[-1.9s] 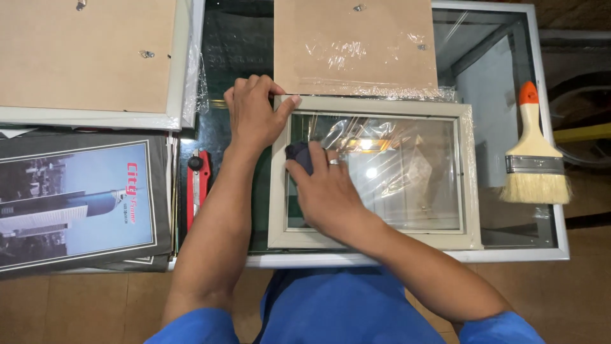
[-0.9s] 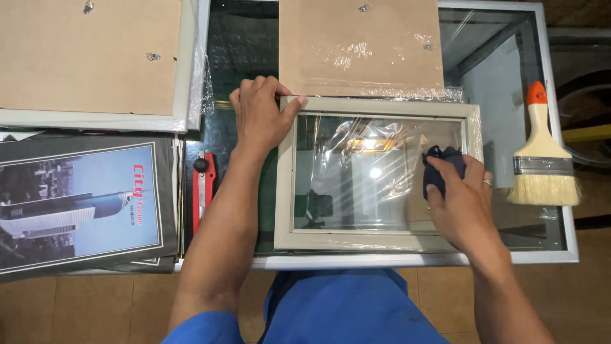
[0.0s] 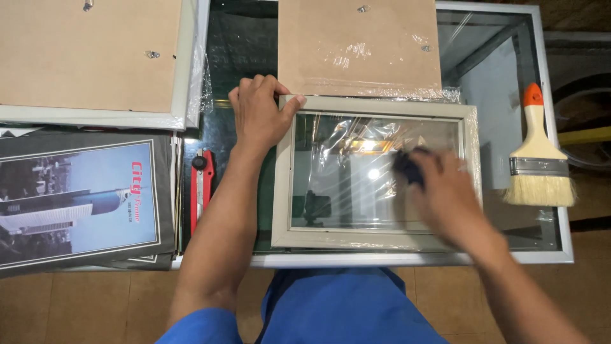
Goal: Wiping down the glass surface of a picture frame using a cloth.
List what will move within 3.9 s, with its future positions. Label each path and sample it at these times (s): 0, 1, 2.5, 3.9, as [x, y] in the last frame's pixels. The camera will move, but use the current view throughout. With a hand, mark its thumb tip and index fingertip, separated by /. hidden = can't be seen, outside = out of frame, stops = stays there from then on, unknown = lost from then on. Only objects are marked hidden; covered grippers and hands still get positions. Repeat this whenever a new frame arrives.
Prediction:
dark navy cloth: [411, 167] [318, 155] [391, 142] [327, 148]
right hand: [412, 189]/[414, 156] [327, 176]/[312, 146] [388, 165]/[384, 135] [332, 166]/[324, 137]

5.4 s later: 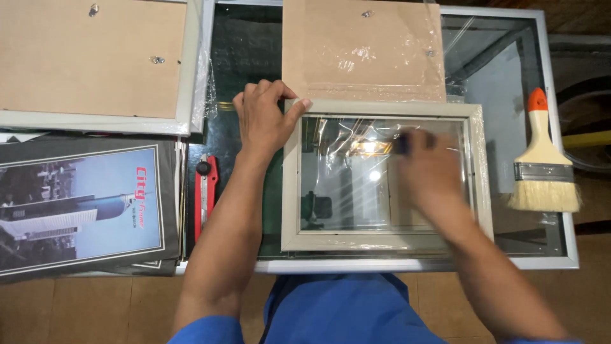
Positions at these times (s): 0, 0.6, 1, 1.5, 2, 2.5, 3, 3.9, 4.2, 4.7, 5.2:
dark navy cloth: [411, 143] [454, 139] [316, 136] [411, 169] [404, 136] [309, 166] [401, 177] [340, 151] [357, 145] [319, 174] [446, 153]
right hand: [402, 160]/[411, 136] [433, 146]/[440, 134] [307, 144]/[310, 140] [403, 183]/[419, 163] [402, 150]/[409, 125] [314, 177]/[310, 155] [399, 191]/[404, 173] [341, 166]/[346, 147] [357, 155]/[358, 136] [319, 190]/[322, 168] [441, 164]/[456, 146]

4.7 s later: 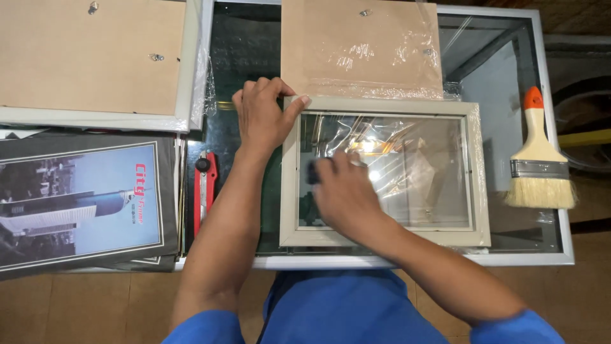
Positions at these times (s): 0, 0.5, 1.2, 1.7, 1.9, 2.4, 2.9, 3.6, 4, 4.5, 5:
dark navy cloth: [317, 171] [443, 150] [415, 133] [309, 149] [398, 128] [315, 147] [336, 199] [314, 196] [429, 186] [380, 168] [309, 156]
right hand: [318, 187]/[321, 166] [438, 162]/[453, 143] [411, 144]/[420, 123] [316, 161]/[312, 138] [397, 140]/[401, 118] [323, 157]/[315, 136] [353, 219]/[328, 201] [317, 213]/[303, 202] [421, 205]/[414, 195] [382, 188]/[377, 159] [309, 172]/[306, 142]

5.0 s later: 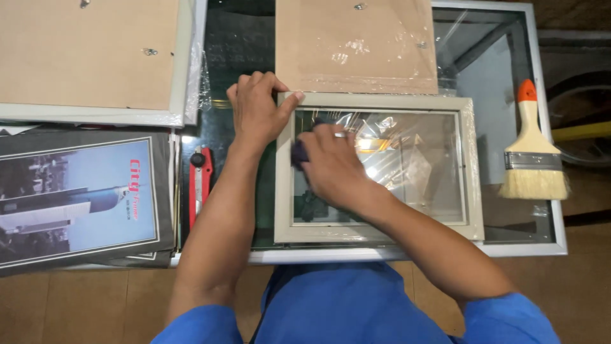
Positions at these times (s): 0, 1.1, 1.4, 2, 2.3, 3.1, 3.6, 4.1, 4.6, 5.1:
dark navy cloth: [305, 150] [435, 130] [328, 132] [307, 207] [339, 170] [340, 130] [364, 141] [375, 150] [388, 193] [362, 190]
left hand: [299, 100]/[283, 94] [299, 100]/[285, 94] [298, 99]/[285, 95] [293, 92]/[283, 94] [293, 95]/[286, 92] [291, 96]/[282, 96] [292, 95]/[283, 95] [294, 94]/[284, 95] [317, 101]/[304, 79] [355, 190]/[356, 141]
right hand: [305, 166]/[302, 136] [431, 138]/[444, 118] [326, 145]/[328, 122] [313, 221]/[302, 198] [337, 169]/[333, 148] [341, 150]/[335, 121] [368, 157]/[361, 127] [381, 166]/[370, 140] [383, 199]/[388, 164] [381, 188]/[368, 169]

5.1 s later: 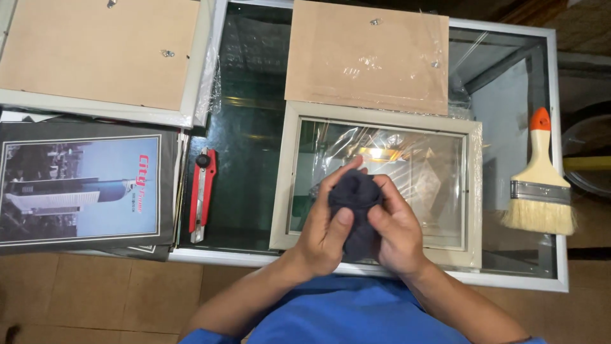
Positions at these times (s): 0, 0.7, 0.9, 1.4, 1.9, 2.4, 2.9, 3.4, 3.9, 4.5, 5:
dark navy cloth: [356, 208] [286, 161] [287, 144] [431, 160] [314, 137] [450, 163] [321, 159] [427, 181] [356, 174] [300, 178] [452, 201]
left hand: [347, 209]/[354, 161] [285, 155]/[274, 137] [289, 139]/[270, 129] [434, 153]/[434, 127] [317, 130]/[300, 115] [457, 138]/[446, 128] [319, 129]/[305, 122] [438, 151]/[431, 140] [349, 157]/[347, 153] [299, 149]/[287, 144] [461, 166]/[459, 126]
right hand: [376, 209]/[365, 188] [462, 144]/[479, 126] [464, 147]/[483, 133] [470, 142]/[479, 131] [472, 137]/[477, 120] [471, 141]/[473, 122] [470, 140]/[474, 122] [465, 138]/[470, 120] [461, 136]/[467, 119] [459, 130]/[469, 122] [454, 126]/[461, 122]

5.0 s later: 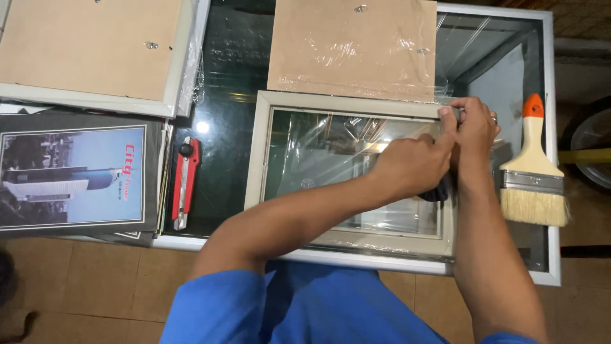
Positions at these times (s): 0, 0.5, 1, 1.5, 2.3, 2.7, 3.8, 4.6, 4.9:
dark navy cloth: [437, 186] [286, 183] [422, 205] [332, 198] [300, 194] [446, 194] [331, 166] [383, 169] [303, 155]
left hand: [447, 150]/[443, 109] [285, 156]/[272, 152] [431, 172]/[422, 161] [334, 172]/[330, 157] [298, 168]/[286, 162] [449, 159]/[444, 134] [337, 151]/[323, 136] [382, 139]/[377, 130] [297, 124]/[287, 117]
right hand: [444, 111]/[452, 107] [450, 111]/[454, 108] [448, 108]/[455, 110] [448, 108]/[454, 109] [448, 110]/[454, 111] [450, 111]/[457, 112] [454, 113]/[456, 110] stops

